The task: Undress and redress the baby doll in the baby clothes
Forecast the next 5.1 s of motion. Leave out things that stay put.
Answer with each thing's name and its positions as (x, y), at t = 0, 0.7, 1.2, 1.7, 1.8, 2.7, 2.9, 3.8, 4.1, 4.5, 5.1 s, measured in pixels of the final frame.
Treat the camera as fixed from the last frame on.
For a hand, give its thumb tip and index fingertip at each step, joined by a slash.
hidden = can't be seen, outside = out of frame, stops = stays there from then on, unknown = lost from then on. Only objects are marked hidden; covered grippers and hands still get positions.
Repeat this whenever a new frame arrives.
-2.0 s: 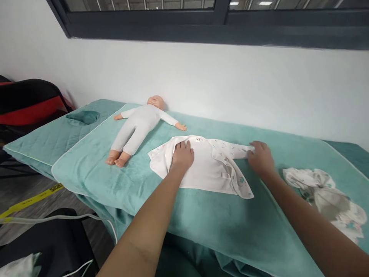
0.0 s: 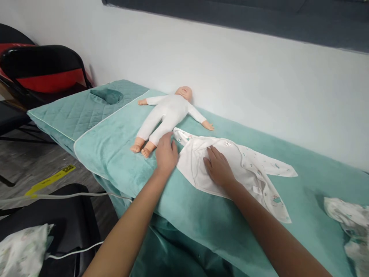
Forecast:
left hand: (174, 142)/(174, 133) (173, 141)/(176, 136) (179, 151)/(182, 146) (199, 181)/(191, 184) (199, 181)/(190, 185) (197, 176)/(190, 183) (197, 176)/(190, 183) (195, 175)/(190, 182) (195, 175)/(190, 181) (195, 175)/(189, 181) (184, 165)/(183, 160)
right hand: (206, 159)/(206, 150) (203, 152)/(204, 145) (203, 150)/(203, 145) (206, 173)/(207, 160) (217, 173)/(218, 161) (268, 164)/(265, 163) (269, 168)/(267, 165) (270, 169)/(269, 169) (269, 167)/(265, 165) (270, 167)/(266, 160) (254, 163)/(250, 155)

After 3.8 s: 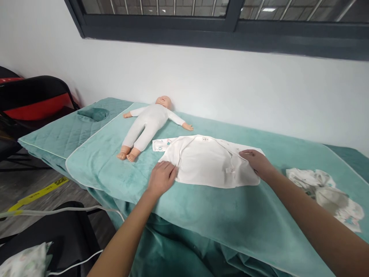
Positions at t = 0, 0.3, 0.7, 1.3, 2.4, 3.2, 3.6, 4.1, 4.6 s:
left hand: (176, 169)/(173, 176) (176, 169)/(173, 176) (176, 169)/(173, 175) (167, 163)/(166, 159) (167, 164)/(168, 162) (166, 164)/(168, 163) (166, 164)/(168, 161) (176, 171)/(176, 171) (179, 175)/(178, 176)
right hand: (239, 154)/(240, 154) (239, 152)/(237, 151) (240, 152)/(238, 147) (227, 151)/(224, 146) (225, 141)/(227, 142) (219, 144)/(219, 139) (223, 155)/(221, 147) (198, 151)/(198, 143) (187, 139)/(188, 139)

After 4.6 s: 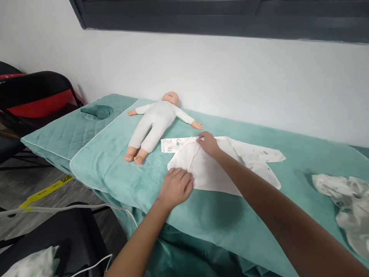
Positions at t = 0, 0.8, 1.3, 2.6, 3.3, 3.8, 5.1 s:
baby doll with white body: (160, 116) (159, 115) (161, 115) (231, 157) (235, 158) (232, 157) (222, 159)
white printed baby shirt: (214, 165) (218, 169) (218, 169) (223, 166) (214, 164) (213, 164) (223, 157)
left hand: (192, 180)/(190, 182) (147, 133)/(142, 127) (152, 115)/(157, 119) (201, 154)/(204, 151) (185, 143)/(184, 142) (192, 143)/(192, 144) (236, 166)/(245, 161)
right hand: (197, 139)/(198, 139) (171, 111)/(178, 111) (166, 100)/(172, 105) (189, 143)/(192, 142) (202, 140)/(205, 140) (241, 136)/(243, 144) (233, 157)/(237, 148)

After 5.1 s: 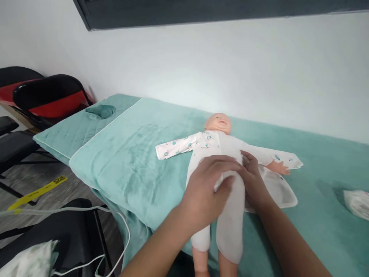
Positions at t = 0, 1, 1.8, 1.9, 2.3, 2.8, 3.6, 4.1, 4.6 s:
baby doll with white body: (219, 165) (219, 162) (210, 158) (208, 157) (208, 157) (227, 167) (229, 170) stops
white printed baby shirt: (222, 163) (247, 173) (234, 173) (236, 172) (245, 173) (250, 169) (253, 178) stops
white printed baby pants: (359, 205) (359, 205) (359, 205) (359, 205) (359, 205) (359, 205) (359, 205) outside outside
left hand: (230, 178)/(242, 172) (250, 153)/(256, 144) (236, 146)/(242, 147) (232, 149)/(238, 147) (248, 152)/(245, 141) (225, 135)/(231, 137) (203, 178)/(190, 162) (210, 165)/(200, 153) (207, 198)/(215, 184)
right hand: (233, 163)/(240, 152) (242, 167)/(243, 158) (268, 163)/(274, 172) (286, 158)/(285, 169) (304, 159)/(283, 155) (262, 207)/(235, 181) (288, 202)/(282, 190) unknown

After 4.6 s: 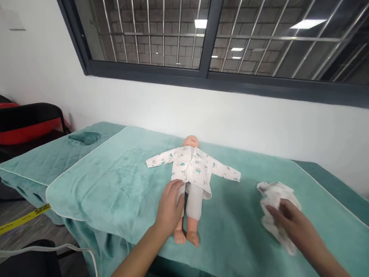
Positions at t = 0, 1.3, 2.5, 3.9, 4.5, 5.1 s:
white printed baby pants: (279, 212) (210, 188) (187, 242) (186, 212) (181, 212) (179, 213)
left hand: (182, 195)/(187, 185) (207, 186)/(202, 157) (194, 229)/(198, 216) (193, 186)/(191, 184) (188, 198)/(188, 197) (192, 188)/(189, 184)
right hand: (267, 207)/(279, 218) (209, 179)/(209, 183) (199, 215)/(188, 219) (205, 194)/(203, 195) (208, 194)/(204, 189) (191, 182)/(193, 182)

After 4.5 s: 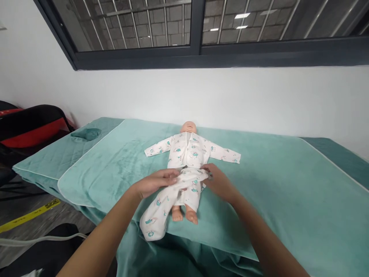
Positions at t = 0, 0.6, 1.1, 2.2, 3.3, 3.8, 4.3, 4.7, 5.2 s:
white printed baby pants: (176, 195) (173, 196) (173, 196) (178, 199) (181, 217) (179, 220) (179, 216) (179, 211) (178, 206)
left hand: (180, 182)/(182, 181) (184, 172)/(183, 169) (181, 168)/(182, 172) (176, 174)/(184, 175) (174, 214)/(172, 210) unknown
right hand: (203, 177)/(201, 173) (183, 167)/(187, 167) (181, 184)/(178, 178) (182, 180)/(177, 178) (180, 191)/(177, 192) (181, 196)/(179, 193) (181, 195)/(179, 195) (176, 204)/(179, 196) (181, 194)/(183, 195)

